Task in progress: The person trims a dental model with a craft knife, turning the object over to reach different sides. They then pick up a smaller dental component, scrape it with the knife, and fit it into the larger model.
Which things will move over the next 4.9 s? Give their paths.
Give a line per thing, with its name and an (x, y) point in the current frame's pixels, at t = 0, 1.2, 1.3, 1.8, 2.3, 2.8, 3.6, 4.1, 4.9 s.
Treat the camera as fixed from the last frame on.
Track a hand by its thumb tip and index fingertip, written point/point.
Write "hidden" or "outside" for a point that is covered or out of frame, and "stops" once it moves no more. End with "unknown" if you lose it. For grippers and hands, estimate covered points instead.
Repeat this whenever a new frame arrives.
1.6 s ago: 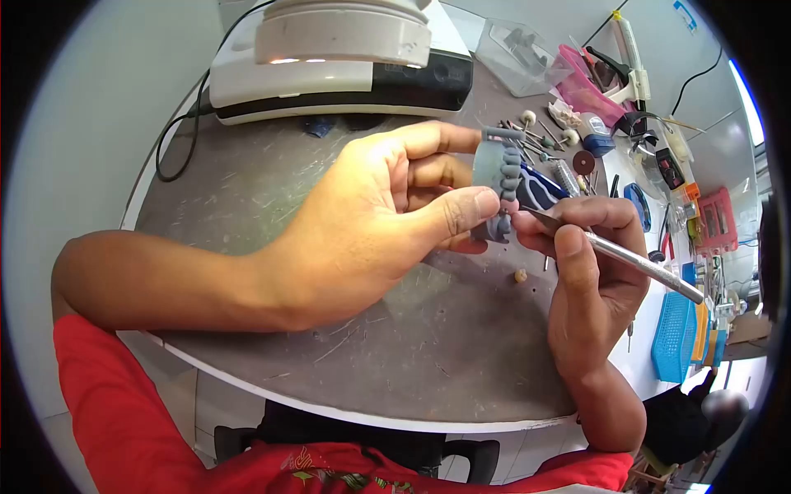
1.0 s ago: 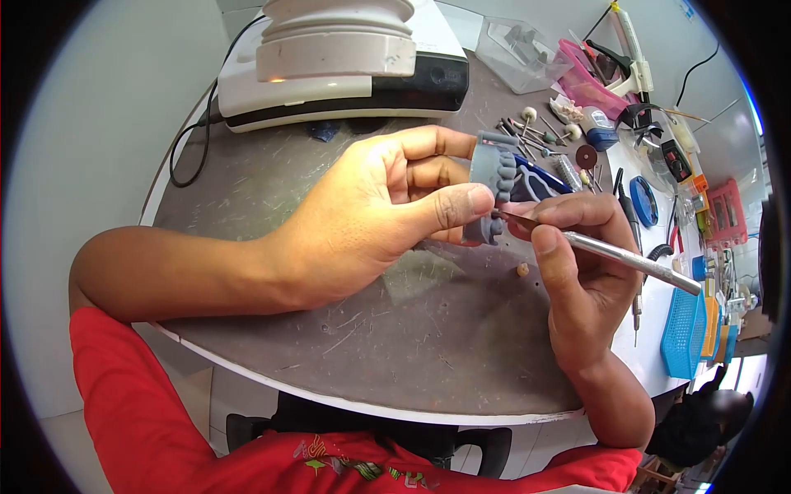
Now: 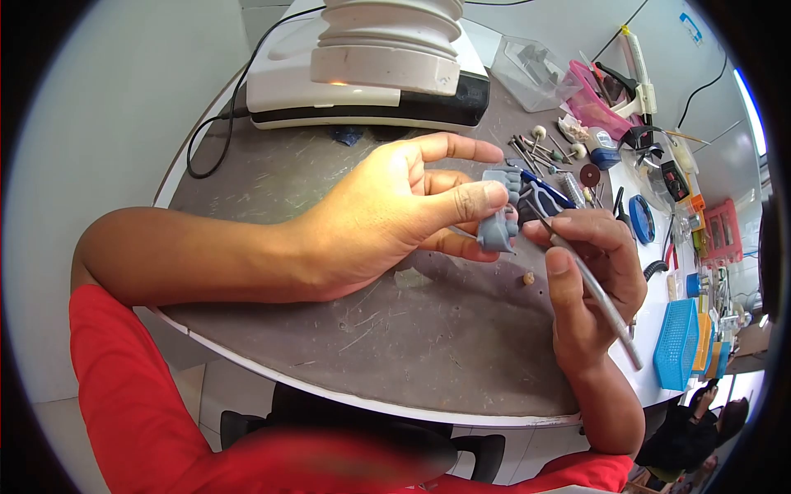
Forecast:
gray dental arch model: (501, 210) (496, 199) (496, 198) (497, 198) (494, 193) (493, 200) (494, 201) (492, 203) (480, 174)
silver craft knife: (588, 280) (583, 282) (580, 282) (585, 277) (578, 284) (579, 286) (574, 285) (585, 279) (477, 360)
right hand: (544, 256)/(558, 223) (540, 256)/(557, 232) (537, 259)/(554, 235) (541, 251)/(553, 229) (535, 261)/(547, 241) (534, 259)/(549, 237) (526, 261)/(539, 236) (539, 251)/(556, 228) (455, 335)/(468, 338)

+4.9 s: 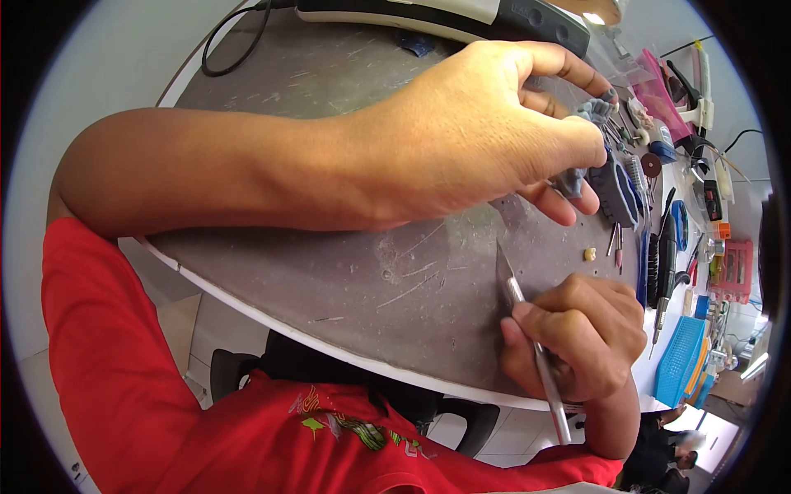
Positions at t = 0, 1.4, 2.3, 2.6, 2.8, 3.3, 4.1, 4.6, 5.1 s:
gray dental arch model: (590, 130) (580, 172) (580, 173) (605, 178) (608, 176) (596, 161) (578, 142) (571, 144) (580, 156)
silver craft knife: (535, 342) (617, 293) (621, 295) (616, 302) (612, 311) (569, 385) (612, 380) (681, 275) (689, 240)
left hand: (623, 153)/(601, 105) (583, 218)/(620, 142) (579, 219)/(617, 141) (622, 241)/(623, 145) (624, 244)/(615, 138) (621, 182)/(605, 111) (606, 177)/(581, 98) (599, 173)/(571, 100) (607, 174)/(580, 111)
right hand: (512, 307)/(533, 316) (586, 256)/(612, 230) (591, 261)/(615, 239) (597, 255)/(618, 240) (592, 253)/(619, 240) (544, 355)/(587, 332) (597, 428)/(610, 355) (667, 251)/(685, 244) (673, 221)/(670, 204)

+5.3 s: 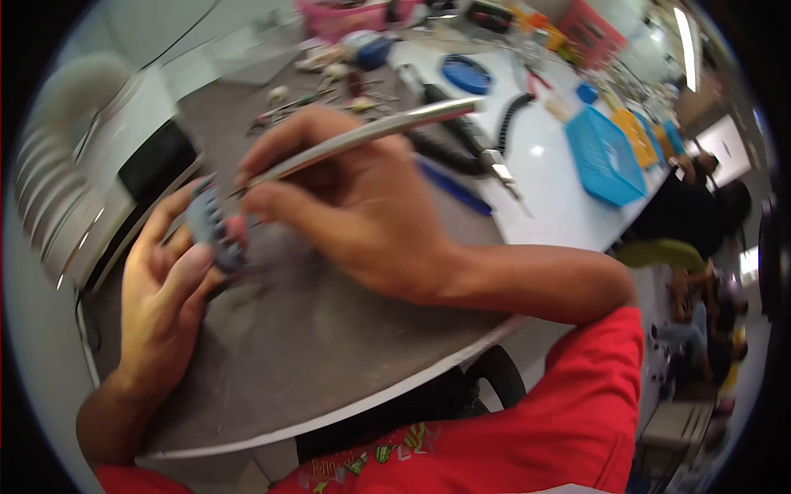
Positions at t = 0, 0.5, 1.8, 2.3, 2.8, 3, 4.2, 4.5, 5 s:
gray dental arch model: (210, 227) (222, 231) (224, 233) (220, 231) (212, 230) (212, 228) (228, 237) stops
silver craft knife: (346, 141) (292, 188) (287, 182) (298, 194) (297, 179) (298, 185) (318, 205) (321, 195) (334, 196)
left hand: (207, 243)/(207, 185) (203, 256)/(212, 189) (203, 257)/(214, 195) (209, 265)/(218, 190) (201, 260)/(207, 183) (202, 263)/(209, 184) (222, 276)/(228, 223) stops
right hand: (253, 195)/(256, 174) (261, 223)/(263, 204) (252, 234)/(260, 208) (260, 246)/(253, 225) (254, 231)/(265, 204) (252, 232)/(262, 206) (270, 210)/(277, 187) (268, 196)/(278, 180) (288, 189)/(306, 177)

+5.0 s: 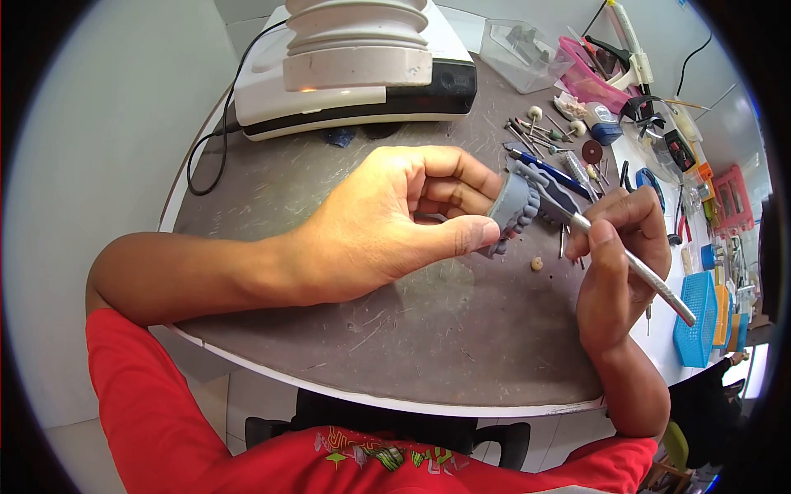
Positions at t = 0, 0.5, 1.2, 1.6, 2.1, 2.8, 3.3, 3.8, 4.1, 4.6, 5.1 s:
gray dental arch model: (514, 210) (513, 215) (472, 172) (486, 196) (483, 191) (496, 208) (494, 209) (495, 218) stops
silver craft knife: (620, 252) (607, 240) (607, 278) (558, 275) (575, 286) (539, 293) (533, 290) (535, 295) stops
left hand: (496, 237)/(502, 201) (495, 245)/(501, 202) (493, 186)/(477, 143) (503, 207)/(504, 174) (498, 209)/(510, 148) (510, 232)/(523, 170) (506, 233)/(530, 190) (509, 240)/(526, 209) (516, 242)/(527, 212) (506, 248)/(525, 179) (510, 249)/(524, 203)
right hand: (596, 221)/(603, 221) (570, 206)/(580, 208) (560, 229)/(561, 203) (498, 261)/(515, 228) (539, 259)/(569, 229) (512, 280)/(539, 269) (510, 275)/(532, 275) (511, 280)/(533, 279) (511, 281)/(532, 277) (503, 291)/(532, 279) (505, 295)/(530, 285)

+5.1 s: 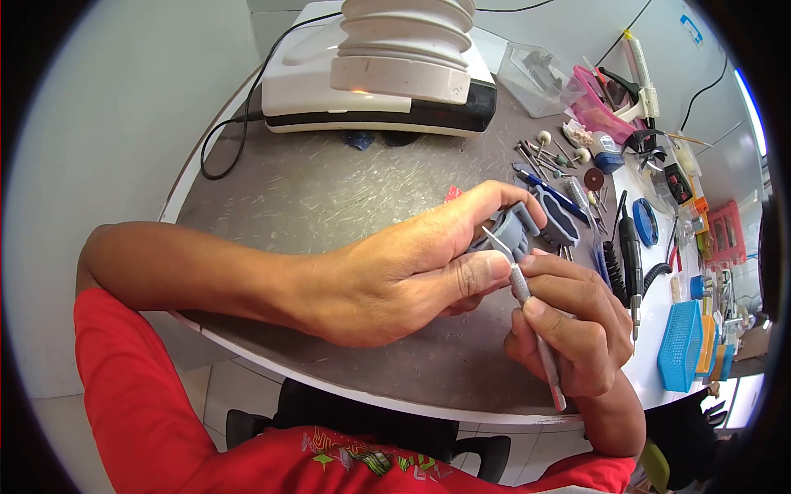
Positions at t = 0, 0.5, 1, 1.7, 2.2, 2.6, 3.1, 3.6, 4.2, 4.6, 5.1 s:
gray dental arch model: (507, 235) (505, 241) (504, 243) (501, 246) (498, 249) (492, 244) (486, 255) (513, 213) (487, 203) (480, 211) (493, 210)
silver craft knife: (531, 314) (534, 317) (530, 318) (526, 318) (529, 321) (545, 327) (576, 270) (553, 280) (551, 305) (537, 300) (534, 310)
left hand: (518, 266)/(530, 224) (517, 266)/(531, 231) (519, 267)/(530, 235) (512, 264)/(527, 240) (523, 268)/(532, 247) (525, 270)/(536, 236) (494, 276)/(510, 230) (505, 241)/(505, 191) (493, 231)/(505, 160) (483, 253)/(504, 180) (497, 258)/(507, 163)
right hand: (505, 308)/(532, 300) (502, 313)/(531, 302) (511, 313)/(533, 299) (511, 310)/(523, 301) (515, 316)/(530, 305) (508, 317)/(539, 301) (529, 262)/(552, 232) (500, 276)/(524, 255) (517, 284)/(549, 258) (505, 285)/(521, 267) (511, 283)/(528, 276)

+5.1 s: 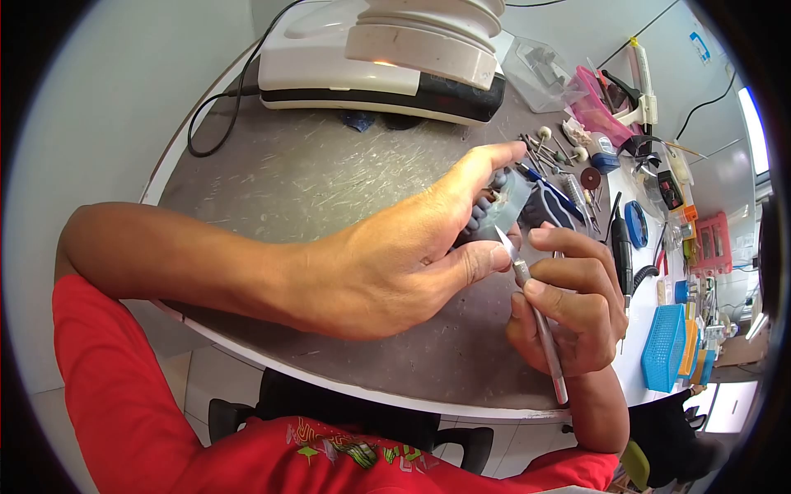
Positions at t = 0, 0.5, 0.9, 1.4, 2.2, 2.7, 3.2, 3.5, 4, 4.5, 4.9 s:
gray dental arch model: (499, 206) (501, 210) (504, 220) (504, 220) (502, 229) (503, 233) (499, 235) (497, 236) (494, 232) (499, 219) (499, 224)
silver craft knife: (536, 311) (531, 309) (533, 314) (534, 316) (533, 322) (534, 327) (532, 328) (533, 327) (531, 321) (560, 328) (546, 332)
left hand: (502, 256)/(514, 159) (496, 256)/(514, 176) (500, 268)/(519, 186) (503, 269)/(522, 179) (502, 276)/(528, 202) (501, 277)/(524, 208) (509, 280)/(522, 212) (511, 279)/(522, 215) (509, 273)/(522, 214) (501, 253)/(521, 193) (504, 263)/(526, 190)
right hand: (512, 282)/(534, 277) (500, 296)/(522, 284) (498, 309)/(528, 291) (511, 298)/(532, 295) (502, 316)/(527, 304) (515, 307)/(530, 307) (513, 307)/(529, 306) (515, 304)/(528, 307) (495, 314)/(526, 298) (523, 288)/(557, 272) (507, 289)/(537, 288)

